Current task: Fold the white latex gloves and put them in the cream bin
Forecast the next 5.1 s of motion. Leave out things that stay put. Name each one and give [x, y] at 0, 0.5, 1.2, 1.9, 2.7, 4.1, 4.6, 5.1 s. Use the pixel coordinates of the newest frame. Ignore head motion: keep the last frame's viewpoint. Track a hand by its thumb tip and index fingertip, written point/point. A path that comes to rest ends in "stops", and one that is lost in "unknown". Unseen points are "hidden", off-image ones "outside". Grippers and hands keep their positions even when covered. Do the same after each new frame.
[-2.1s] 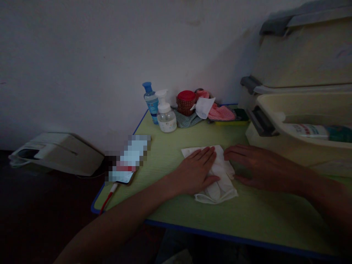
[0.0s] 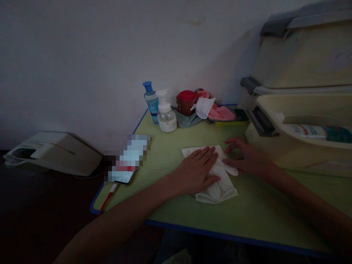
left hand: [220, 179]/[216, 154] [220, 178]/[217, 155] [220, 178]/[217, 155] [220, 178]/[218, 155] [220, 178]/[216, 154] [204, 154]/[206, 158] [207, 158]/[205, 159] [204, 154]/[205, 159]
right hand: [223, 158]/[224, 145] [224, 156]/[225, 146] [222, 162]/[225, 147] [218, 160]/[219, 147] [213, 162]/[216, 155] [221, 155]/[220, 155] [219, 158]/[216, 153] [218, 153]/[218, 154]

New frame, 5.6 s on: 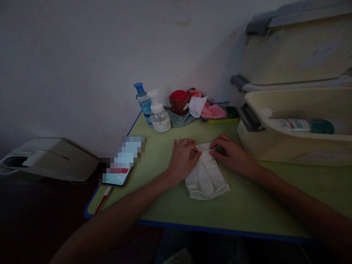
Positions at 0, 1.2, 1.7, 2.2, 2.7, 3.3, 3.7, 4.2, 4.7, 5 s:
white latex gloves: [206, 172] [203, 171] [202, 171] [200, 167] [200, 166] [201, 164] [203, 166] [201, 163] [208, 167] [213, 169]
left hand: [198, 152]/[199, 155] [199, 156]/[198, 143] [198, 154]/[195, 147] [206, 159]/[199, 149] [203, 157]/[200, 149] [205, 154]/[206, 152] [207, 154]/[206, 154] [201, 146]/[201, 145] [209, 157]/[208, 161] [209, 163]/[209, 166]
right hand: [211, 151]/[211, 151] [212, 153]/[210, 157] [203, 168]/[189, 169] [199, 192]/[184, 186] [199, 195]/[182, 182] [200, 196]/[184, 178] [202, 203]/[184, 177] [210, 217]/[187, 178] [212, 221]/[187, 179] [211, 223]/[188, 183]

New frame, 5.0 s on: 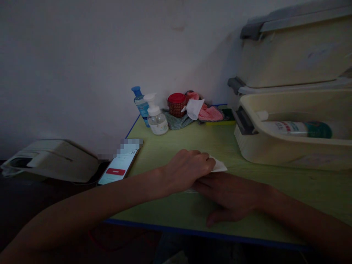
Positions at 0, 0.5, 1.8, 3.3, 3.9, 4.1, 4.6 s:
white latex gloves: [208, 172] [209, 179] [205, 182] [198, 181] stops
left hand: [204, 166]/[204, 169] [200, 169]/[202, 171] [199, 181]/[199, 178] [200, 192]/[195, 163] [191, 190]/[190, 163] [191, 195]/[190, 164] [190, 196]/[187, 170]
right hand: [204, 227]/[183, 186] [222, 163]/[214, 168] [207, 168]/[202, 166] [202, 187]/[195, 161] [210, 187]/[199, 154] [212, 190]/[198, 155] [214, 191]/[195, 153]

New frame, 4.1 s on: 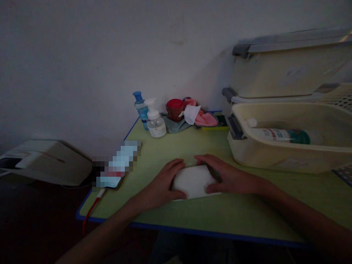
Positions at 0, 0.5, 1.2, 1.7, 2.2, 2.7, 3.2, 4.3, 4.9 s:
white latex gloves: [195, 181] [194, 183] [195, 182] [194, 176] [199, 180] [196, 173] [194, 170] stops
left hand: [186, 196]/[186, 166] [185, 197]/[182, 172] [187, 196]/[182, 158] [186, 187]/[178, 156] [179, 180]/[186, 187] [187, 188]/[192, 187] [178, 175]/[187, 178] [186, 187]/[192, 174] [187, 188]/[192, 175]
right hand: [206, 191]/[193, 158] [207, 191]/[190, 155] [207, 190]/[190, 158] [207, 183]/[197, 162] [208, 163]/[207, 167] [206, 159]/[202, 161] [204, 162]/[199, 164] [204, 164]/[202, 150] [203, 157]/[193, 144]

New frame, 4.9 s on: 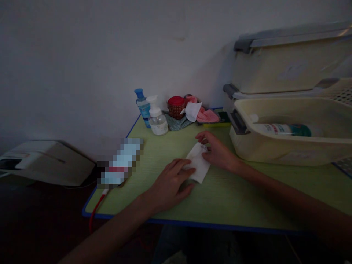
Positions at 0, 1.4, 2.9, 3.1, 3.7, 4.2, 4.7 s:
left hand: [192, 183]/[196, 171] [192, 185]/[194, 160] [189, 165]/[188, 168] [189, 161]/[186, 166] [188, 150]/[183, 159] [186, 151]/[185, 149] [186, 151]/[182, 138]
right hand: [206, 153]/[196, 140] [205, 166]/[200, 164] [202, 162]/[206, 167] [202, 159]/[205, 164] [203, 156]/[203, 160] stops

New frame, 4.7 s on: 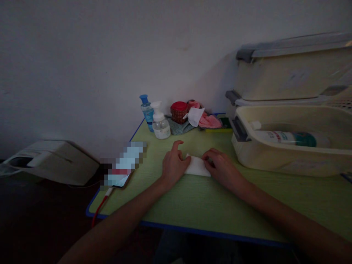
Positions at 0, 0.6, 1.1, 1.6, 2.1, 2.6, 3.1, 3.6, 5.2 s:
white latex gloves: [197, 166] [199, 167] [200, 168] [197, 168] [196, 165] [202, 165] [202, 164] [204, 160] [211, 177]
left hand: [188, 156]/[184, 143] [195, 161]/[197, 162] [188, 167]/[200, 162] [199, 186]/[198, 162] [192, 171]/[199, 160] [198, 166]/[198, 165] [200, 165]/[199, 163] [199, 167]/[198, 161] [203, 181]/[204, 169]
right hand: [206, 160]/[203, 164] [206, 162]/[203, 162] [206, 161]/[201, 163] [207, 181]/[196, 164] [204, 168]/[196, 163] [206, 155]/[208, 165] [202, 162]/[205, 161] [203, 159]/[207, 157] unknown

